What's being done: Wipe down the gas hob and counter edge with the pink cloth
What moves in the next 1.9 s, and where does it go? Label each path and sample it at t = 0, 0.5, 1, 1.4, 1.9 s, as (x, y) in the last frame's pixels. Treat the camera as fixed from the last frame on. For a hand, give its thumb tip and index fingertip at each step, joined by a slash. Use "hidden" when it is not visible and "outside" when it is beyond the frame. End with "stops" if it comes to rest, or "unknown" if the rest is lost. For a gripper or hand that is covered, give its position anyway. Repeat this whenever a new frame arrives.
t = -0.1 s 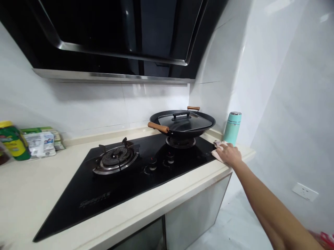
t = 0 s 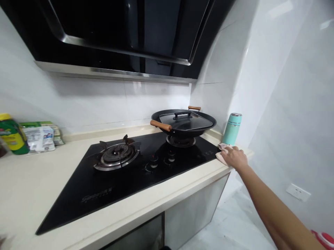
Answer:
pink cloth with purple band: (223, 153) (194, 174) (120, 219) (131, 205) (127, 198)
right hand: (224, 152)/(225, 148) (193, 178)/(192, 173) (121, 209)/(120, 207) (132, 184)/(133, 180) (133, 170)/(136, 169)

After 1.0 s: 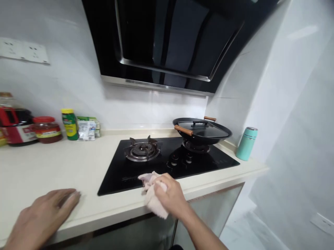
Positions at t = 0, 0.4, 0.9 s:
pink cloth with purple band: (154, 193) (162, 184) (155, 182)
right hand: (155, 186)/(154, 185) (164, 169)/(162, 167) (161, 160)/(162, 160)

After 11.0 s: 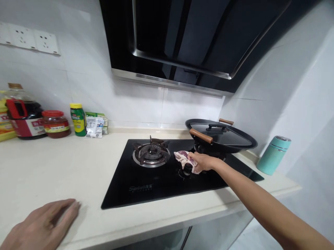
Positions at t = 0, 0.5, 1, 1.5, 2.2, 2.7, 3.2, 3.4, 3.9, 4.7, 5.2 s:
pink cloth with purple band: (187, 161) (181, 154) (172, 166) (173, 160) (194, 158) (203, 158) (222, 181) (206, 192) (169, 164) (183, 156) (172, 142)
right hand: (195, 173)/(188, 160) (181, 161)/(180, 152) (168, 178)/(169, 163) (177, 171)/(172, 157) (192, 164)/(193, 155) (198, 159)/(202, 161) (215, 182)/(219, 175) (203, 200)/(203, 188) (171, 161)/(170, 154) (183, 158)/(186, 154) (172, 146)/(172, 142)

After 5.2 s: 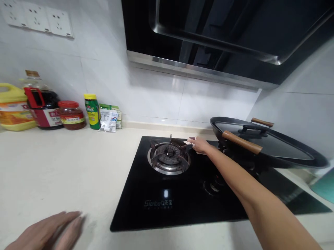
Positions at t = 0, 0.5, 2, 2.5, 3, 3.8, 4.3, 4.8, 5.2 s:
pink cloth with purple band: (191, 142) (197, 161) (218, 213) outside outside outside outside outside outside
right hand: (191, 147)/(191, 142) (195, 169)/(195, 166) (217, 225)/(215, 220) unknown

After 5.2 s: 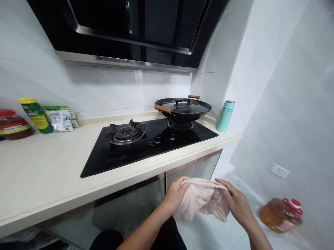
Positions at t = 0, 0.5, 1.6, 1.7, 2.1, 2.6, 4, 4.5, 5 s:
pink cloth with purple band: (201, 199) (209, 195) (155, 213) (129, 201) (102, 167) (101, 173) (107, 180) (8, 182) hidden
left hand: (189, 183)/(192, 182) (192, 186)/(195, 182) (120, 162)/(123, 168) (88, 148)/(94, 155) (43, 120)/(42, 129) (52, 137)/(53, 143) (63, 160)/(67, 169) outside unknown

